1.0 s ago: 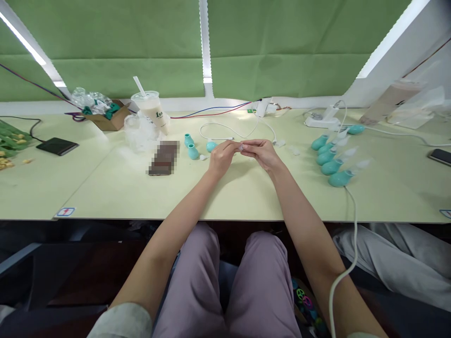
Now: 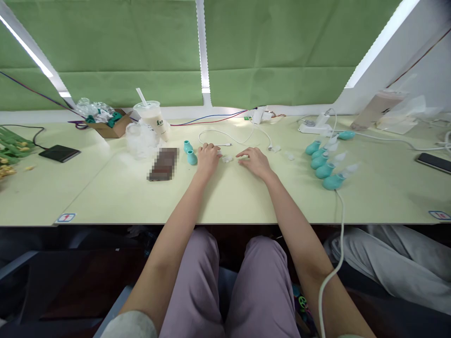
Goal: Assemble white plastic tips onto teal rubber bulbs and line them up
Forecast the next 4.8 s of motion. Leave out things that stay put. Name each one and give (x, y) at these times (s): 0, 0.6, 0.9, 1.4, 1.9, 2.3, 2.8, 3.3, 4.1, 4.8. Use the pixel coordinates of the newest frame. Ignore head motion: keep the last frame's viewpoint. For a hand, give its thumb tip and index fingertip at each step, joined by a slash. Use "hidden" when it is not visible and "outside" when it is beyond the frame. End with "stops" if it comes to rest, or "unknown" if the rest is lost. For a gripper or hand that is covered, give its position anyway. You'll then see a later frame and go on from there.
white plastic nozzle tip: (223, 153) (218, 159) (226, 157) (190, 132) (194, 129) (203, 131) (220, 139) (226, 144) (220, 141) (226, 145)
small white plastic collar: (201, 163) (201, 163) (201, 163) (201, 163) (211, 156) (220, 150) (231, 143) stops
left hand: (219, 154)/(221, 151) (218, 161)/(218, 160) (224, 160)/(225, 155) (191, 128)/(191, 127) (193, 129)/(193, 130) (204, 131)/(200, 130) (219, 140)/(221, 135) (224, 147)/(224, 144) (224, 140)/(221, 141) (229, 147)/(228, 143)
right hand: (240, 161)/(236, 157) (235, 159)/(232, 155) (232, 160)/(232, 157) (217, 167)/(212, 164) (206, 173)/(200, 170) (206, 174)/(198, 168) (231, 145)/(231, 142) (233, 146)/(233, 142) (229, 146)/(231, 144) (233, 145)/(234, 143)

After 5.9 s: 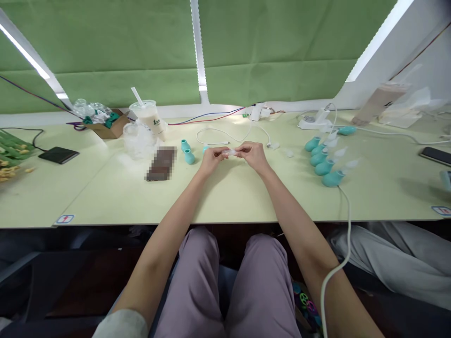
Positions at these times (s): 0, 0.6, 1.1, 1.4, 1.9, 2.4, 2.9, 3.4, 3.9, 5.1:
white plastic nozzle tip: (230, 152) (229, 145) (227, 147) (233, 148) (239, 147) (236, 151) (233, 153) (229, 148) stops
left hand: (230, 154)/(231, 154) (232, 147)/(230, 141) (226, 143)/(226, 142) (225, 148)/(225, 143) (206, 154)/(214, 148) (210, 154)/(211, 147) (229, 156)/(233, 150) (224, 151)/(228, 145) (224, 153)/(227, 146) (226, 155)/(229, 150)
right hand: (233, 153)/(234, 153) (234, 150)/(233, 148) (231, 150)/(230, 145) (233, 143)/(235, 142) (235, 147)/(235, 145) (231, 154)/(233, 149) (230, 156)/(234, 150) (245, 153)/(241, 150) (243, 151)/(242, 154) (229, 150)/(228, 150)

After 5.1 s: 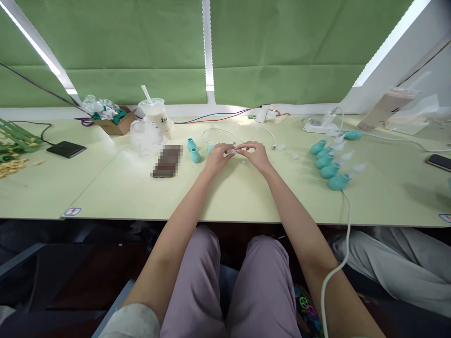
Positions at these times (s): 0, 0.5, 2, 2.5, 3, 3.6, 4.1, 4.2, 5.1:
white plastic nozzle tip: (235, 150) (234, 150) (236, 147) (237, 148) (238, 147) (239, 149) (241, 149) (240, 150) (242, 143)
left hand: (232, 154)/(235, 149) (236, 152)/(238, 147) (237, 147)/(238, 145) (238, 146)/(239, 145) (238, 146)/(238, 145) (239, 148)/(239, 145) (236, 149)/(234, 142) (235, 150)/(235, 142) (216, 150)/(216, 145)
right hand: (236, 149)/(235, 150) (236, 150)/(236, 148) (237, 148)/(237, 147) (238, 147)/(239, 147) (237, 145)/(238, 145) (239, 148)/(236, 143) (238, 151)/(237, 146) (237, 152)/(237, 150) (244, 142)/(239, 141)

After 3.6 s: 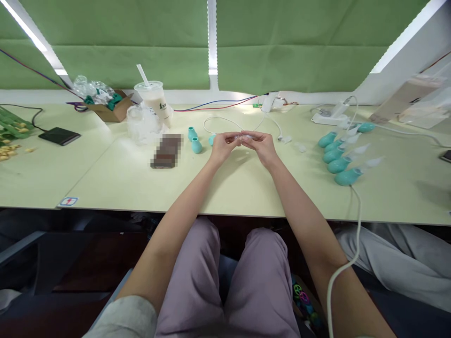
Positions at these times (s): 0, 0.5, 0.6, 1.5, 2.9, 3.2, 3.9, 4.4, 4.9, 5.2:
teal rubber bulb: (211, 140) (211, 140) (211, 140) (217, 138) (238, 141) (237, 144) (236, 146) (240, 151) (238, 147) (239, 139)
white plastic nozzle tip: (244, 139) (245, 140) (244, 141) (247, 133) (254, 138) (253, 139) (251, 145) (252, 149) (250, 145) (252, 137)
left hand: (244, 139)/(244, 136) (240, 139)/(238, 132) (239, 141)/(239, 132) (218, 140)/(218, 135) (237, 148)/(241, 140) (241, 148)/(241, 142) (243, 149)/(243, 144) (246, 154)/(246, 152) (243, 152)/(244, 134) (242, 142)/(238, 124)
right hand: (244, 138)/(241, 133) (242, 141)/(241, 136) (241, 143)/(241, 140) (250, 132)/(243, 131) (248, 142)/(249, 138) (248, 144)/(248, 139) (245, 147)/(243, 145) (244, 151)/(243, 151) (243, 149)/(240, 146) (251, 135)/(260, 114)

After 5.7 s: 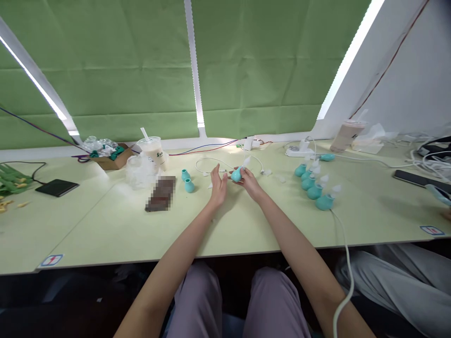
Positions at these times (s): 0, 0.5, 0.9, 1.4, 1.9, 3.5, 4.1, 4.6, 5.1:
teal rubber bulb: (236, 175) (245, 172) (243, 174) (249, 170) (273, 154) (291, 167) stops
white plastic nozzle tip: (246, 162) (251, 160) (247, 160) (254, 157) (272, 144) hidden (298, 155) stops
left hand: (225, 173)/(220, 164) (221, 172)/(222, 170) (224, 174)/(226, 173) (226, 174)/(228, 174) (226, 174)/(225, 171) (226, 177)/(229, 176) (224, 176)/(226, 175) (210, 180)/(216, 175) (209, 182)/(216, 179)
right hand: (240, 167)/(235, 169) (242, 169)/(242, 168) (238, 171)/(238, 169) (243, 168)/(245, 165) (268, 155)/(271, 151) (289, 144)/(301, 139) unknown

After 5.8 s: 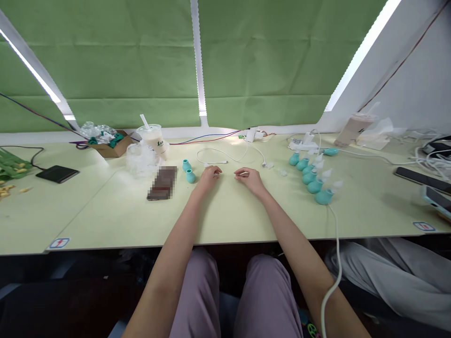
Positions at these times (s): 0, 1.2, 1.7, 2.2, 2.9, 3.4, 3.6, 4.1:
small white plastic connector: hidden (221, 182) (230, 178) (232, 177) (231, 173) (232, 174) (232, 173) (228, 170)
left hand: (217, 177)/(221, 174) (223, 190)/(224, 182) (233, 181)/(231, 178) (235, 179)/(232, 176) (234, 177)/(233, 171) (235, 177)/(234, 172) (236, 177)/(234, 173) (230, 173)/(231, 169)
right hand: (234, 178)/(235, 175) (236, 182)/(234, 178) (233, 176)/(234, 175) (235, 174)/(234, 175) (241, 166)/(243, 165) (234, 172)/(235, 173) (235, 172)/(235, 173) (260, 174)/(255, 172)

